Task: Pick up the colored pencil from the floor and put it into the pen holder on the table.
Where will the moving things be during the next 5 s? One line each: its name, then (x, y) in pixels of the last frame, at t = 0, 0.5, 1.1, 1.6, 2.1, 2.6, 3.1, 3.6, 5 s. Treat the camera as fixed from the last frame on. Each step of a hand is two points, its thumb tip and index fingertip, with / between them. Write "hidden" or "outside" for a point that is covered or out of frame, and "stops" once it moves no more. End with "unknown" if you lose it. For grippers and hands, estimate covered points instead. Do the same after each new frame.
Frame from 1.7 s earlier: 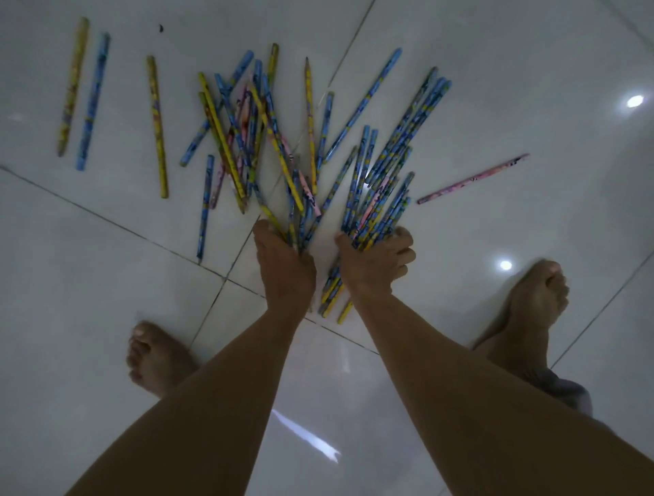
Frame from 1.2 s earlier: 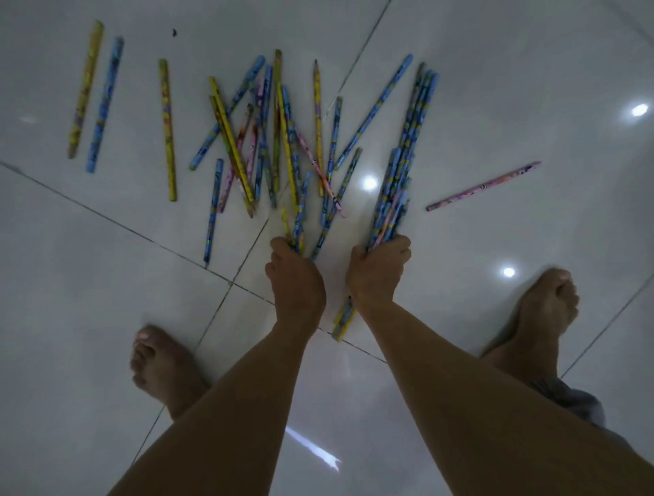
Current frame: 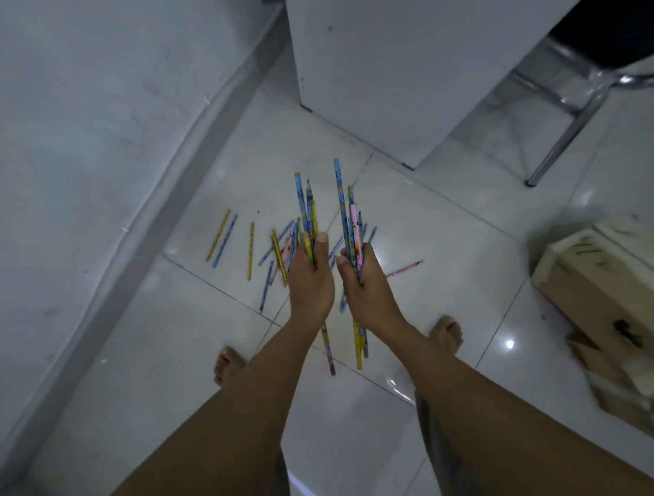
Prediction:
bunch of colored pencils: (354, 251) (527, 44) hidden hidden hidden hidden hidden hidden hidden
left hand: (321, 233)/(334, 246) outside/(417, 68) unknown
right hand: (342, 255)/(340, 258) (447, 117)/(422, 118) unknown

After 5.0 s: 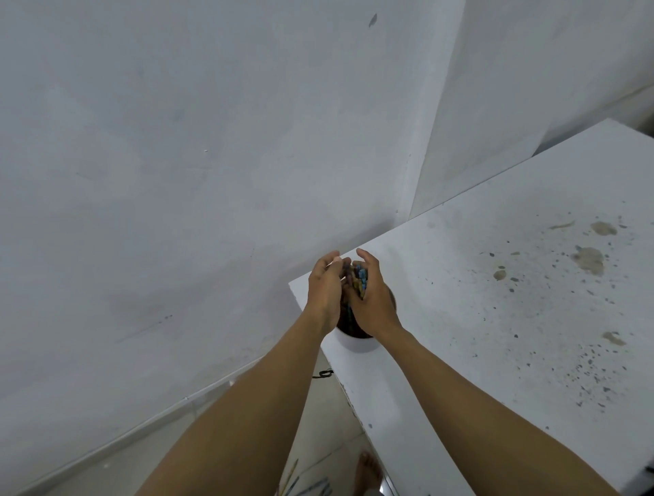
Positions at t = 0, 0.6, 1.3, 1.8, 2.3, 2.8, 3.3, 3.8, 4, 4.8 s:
left hand: (339, 261)/(342, 254) (327, 270)/(330, 265) (251, 379)/(261, 375) outside outside outside outside/(272, 495) outside/(270, 478) outside/(270, 476) (271, 487)/(274, 482)
right hand: (349, 281)/(359, 250) (353, 266)/(355, 251) (271, 385)/(275, 356) outside/(234, 484) outside outside outside outside outside outside

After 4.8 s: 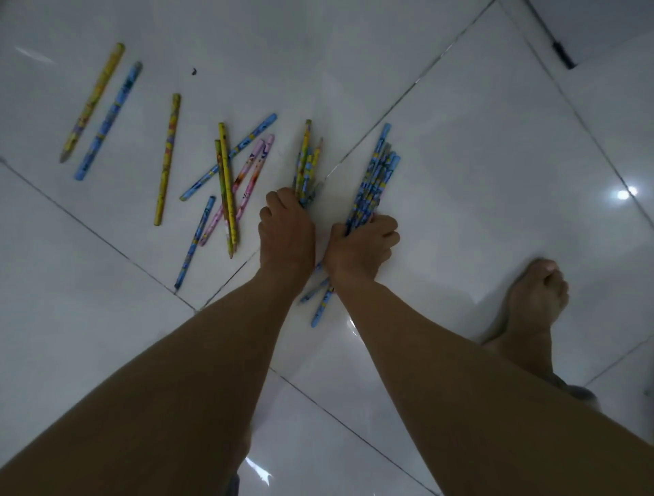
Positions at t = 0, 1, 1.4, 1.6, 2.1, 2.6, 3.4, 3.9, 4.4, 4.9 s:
bunch of yellow and blue pencils: (304, 189) (295, 216) (248, 79) hidden hidden hidden hidden hidden hidden hidden
bunch of mostly blue pencils: (358, 220) (383, 224) (570, 59) hidden hidden hidden hidden hidden hidden hidden
left hand: (282, 209)/(284, 198) (315, 227)/(301, 244) (356, 116)/(335, 167) unknown
right hand: (344, 224)/(374, 220) (367, 213)/(373, 227) outside/(517, 29) unknown

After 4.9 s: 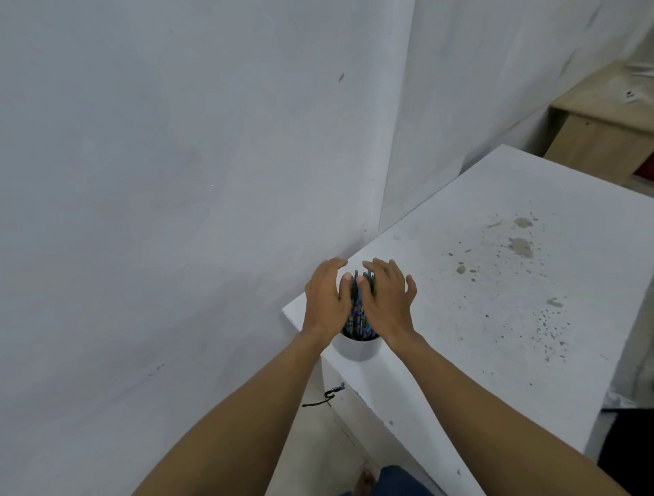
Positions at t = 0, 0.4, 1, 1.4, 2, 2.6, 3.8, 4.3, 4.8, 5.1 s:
left hand: (345, 274)/(346, 263) (300, 365)/(303, 348) outside/(225, 488) outside outside outside outside outside outside outside
right hand: (366, 276)/(364, 265) (321, 351)/(324, 335) (263, 489)/(266, 474) outside outside outside outside outside outside outside

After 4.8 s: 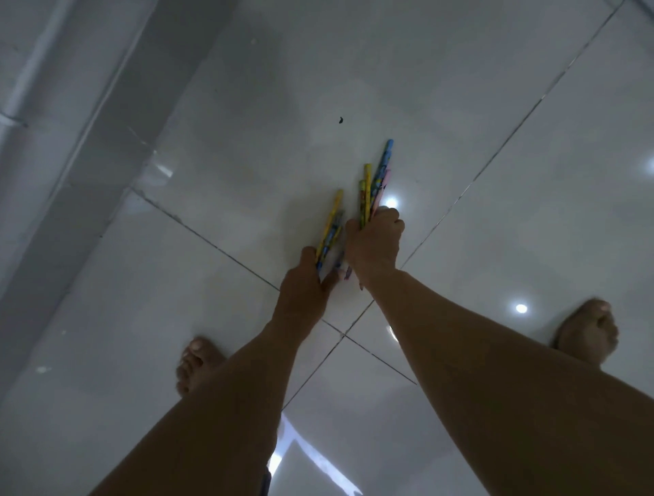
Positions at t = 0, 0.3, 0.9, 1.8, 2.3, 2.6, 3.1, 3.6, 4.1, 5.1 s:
small bunch of yellow and blue pencils: (325, 251) (339, 264) (338, 242) hidden hidden hidden hidden hidden hidden hidden
bunch of yellow, pink and blue pencils: (370, 205) (379, 206) (384, 222) hidden hidden hidden hidden hidden hidden hidden
left hand: (340, 267)/(321, 263) (338, 275)/(326, 275) (332, 249)/(320, 250) unknown
right hand: (358, 219)/(375, 214) (366, 205)/(383, 210) (372, 233)/(381, 234) unknown

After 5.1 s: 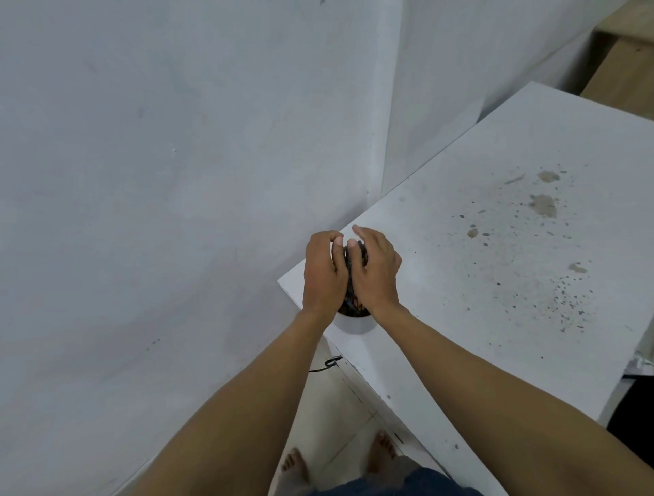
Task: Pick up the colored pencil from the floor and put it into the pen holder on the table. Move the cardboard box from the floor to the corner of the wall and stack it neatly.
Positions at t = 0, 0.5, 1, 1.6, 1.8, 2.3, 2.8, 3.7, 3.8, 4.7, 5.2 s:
left hand: (337, 241)/(344, 241) (337, 245)/(339, 245) (335, 287)/(336, 281) (346, 460)/(349, 439) outside outside outside outside outside outside outside
right hand: (355, 242)/(352, 230) (357, 244)/(349, 235) (363, 279)/(362, 258) (373, 466)/(382, 420) outside/(419, 489) outside outside outside outside outside outside

